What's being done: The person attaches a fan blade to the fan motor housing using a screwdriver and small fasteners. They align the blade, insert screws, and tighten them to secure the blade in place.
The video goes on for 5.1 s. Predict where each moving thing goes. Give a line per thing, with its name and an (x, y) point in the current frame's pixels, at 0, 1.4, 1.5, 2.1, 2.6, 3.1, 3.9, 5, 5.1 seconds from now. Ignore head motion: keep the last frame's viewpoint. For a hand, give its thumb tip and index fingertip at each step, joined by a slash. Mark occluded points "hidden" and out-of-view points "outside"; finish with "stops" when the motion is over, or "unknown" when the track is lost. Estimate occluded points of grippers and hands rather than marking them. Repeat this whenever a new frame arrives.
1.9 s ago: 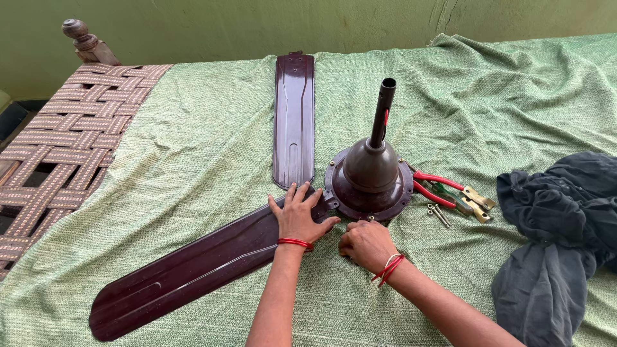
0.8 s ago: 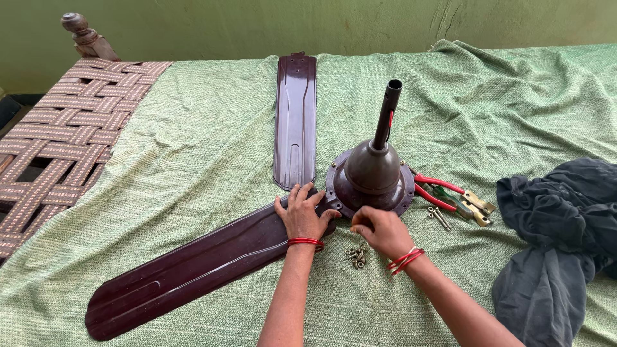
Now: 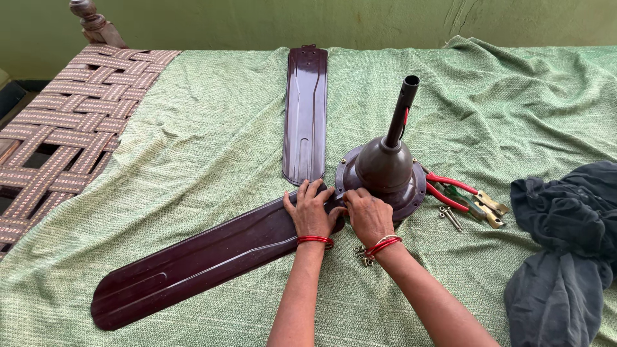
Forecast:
small metal screw: hidden hidden hidden hidden (374, 242) (369, 220) hidden hidden hidden
right hand: (347, 202)/(348, 198) (355, 209)/(347, 205) (356, 224)/(354, 221) (373, 249)/(368, 246) (377, 243)/(377, 238) (371, 226)/(370, 214) (339, 207)/(332, 198) (340, 201)/(340, 195) (338, 206)/(337, 196)

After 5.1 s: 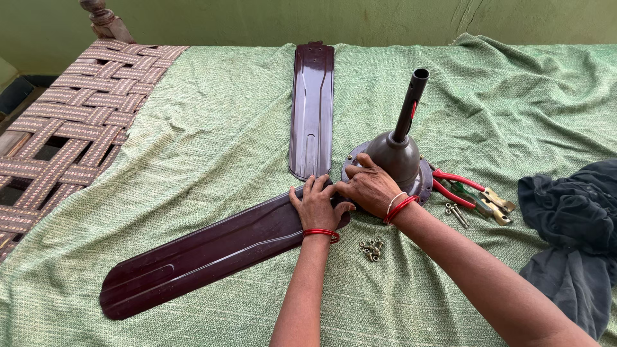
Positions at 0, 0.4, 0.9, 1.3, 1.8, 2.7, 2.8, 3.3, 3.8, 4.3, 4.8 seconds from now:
left hand: (354, 209)/(338, 190) (353, 209)/(338, 192) (354, 209)/(339, 189) (353, 209)/(339, 189) (353, 209)/(339, 189) (351, 209)/(339, 189) (353, 210)/(339, 190) (352, 211)/(339, 190) (357, 204)/(350, 194) stops
right hand: (344, 201)/(342, 192) (343, 198)/(340, 191) (348, 203)/(357, 201) (352, 198)/(359, 200) (349, 200)/(357, 198) (351, 200)/(359, 201) (352, 200)/(361, 201) (349, 196)/(356, 196) (348, 201)/(352, 190) (346, 204)/(350, 194) (347, 191)/(350, 196)

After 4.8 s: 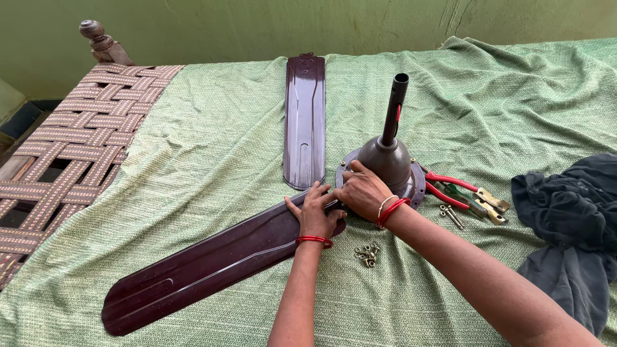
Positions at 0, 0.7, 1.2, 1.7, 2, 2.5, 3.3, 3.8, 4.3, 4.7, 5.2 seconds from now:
right hand: (341, 197)/(345, 202) (342, 194)/(344, 196) (343, 198)/(352, 200) (342, 199)/(352, 202) (343, 199)/(355, 202) (344, 201)/(354, 203) (347, 200)/(357, 203) (343, 198)/(353, 201) (344, 198)/(352, 197) (344, 201)/(346, 198) (426, 168)/(429, 175)

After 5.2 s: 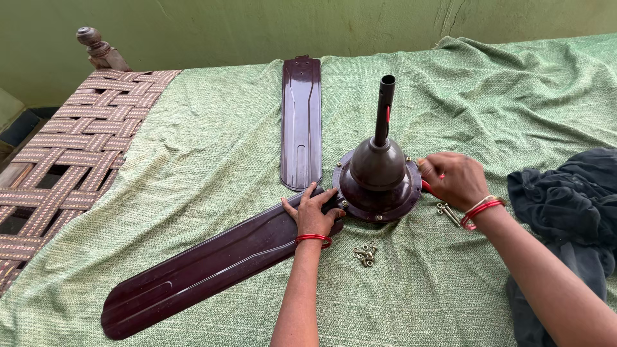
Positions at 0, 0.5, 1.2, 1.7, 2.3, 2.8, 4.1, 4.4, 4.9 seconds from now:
green-handled screwdriver: (447, 186) (441, 181) (449, 166) (430, 157) (426, 155) (369, 176) (357, 174) stops
red-handled pliers: (429, 183) (438, 196) stops
right hand: (421, 166)/(424, 173) (445, 178)/(440, 171) (449, 164)/(443, 159) (435, 164)/(433, 156) (413, 169)/(418, 160) (361, 185)/(363, 174) (350, 180)/(352, 171) stops

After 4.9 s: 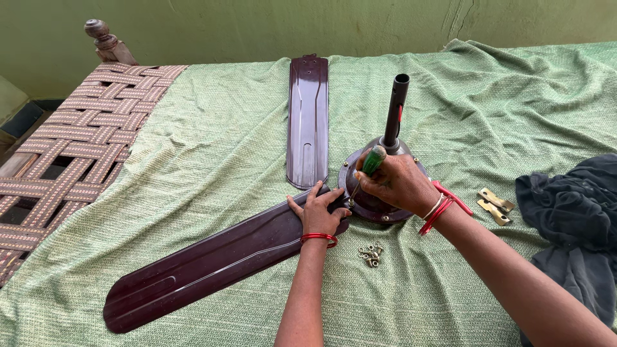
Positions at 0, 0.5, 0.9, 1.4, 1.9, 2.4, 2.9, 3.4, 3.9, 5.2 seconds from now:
green-handled screwdriver: (367, 172) (367, 171) (365, 170) (358, 169) (355, 167) (358, 166) (355, 165) (352, 166) (356, 166) (357, 165)
right hand: (358, 179)/(360, 168) (356, 178)/(358, 168) (355, 178)/(357, 166) (347, 183)/(353, 167) (353, 179)/(347, 163) (345, 181)/(349, 159) (350, 174)/(353, 165) (341, 178)/(342, 161) (340, 177)/(347, 165) (342, 172)/(349, 166)

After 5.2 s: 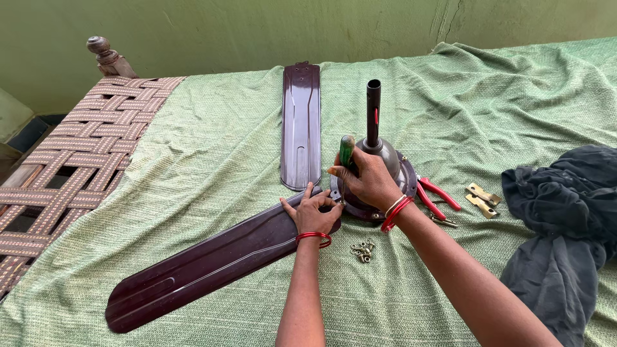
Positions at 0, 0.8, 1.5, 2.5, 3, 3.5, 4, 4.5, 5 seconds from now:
left hand: (342, 207)/(337, 210) (342, 206)/(339, 205) (344, 208)/(339, 207) (342, 207)/(339, 207) (343, 212)/(343, 212) (344, 231)/(337, 224) (330, 226)/(337, 218) (357, 215)/(340, 196) (346, 215)/(342, 219)
right hand: (330, 172)/(338, 165) (331, 171)/(337, 165) (330, 170)/(337, 163) (331, 170)/(338, 164) (333, 168)/(339, 163) (347, 167)/(343, 162) (337, 168)/(340, 159) (327, 176)/(344, 161) (327, 174)/(338, 165)

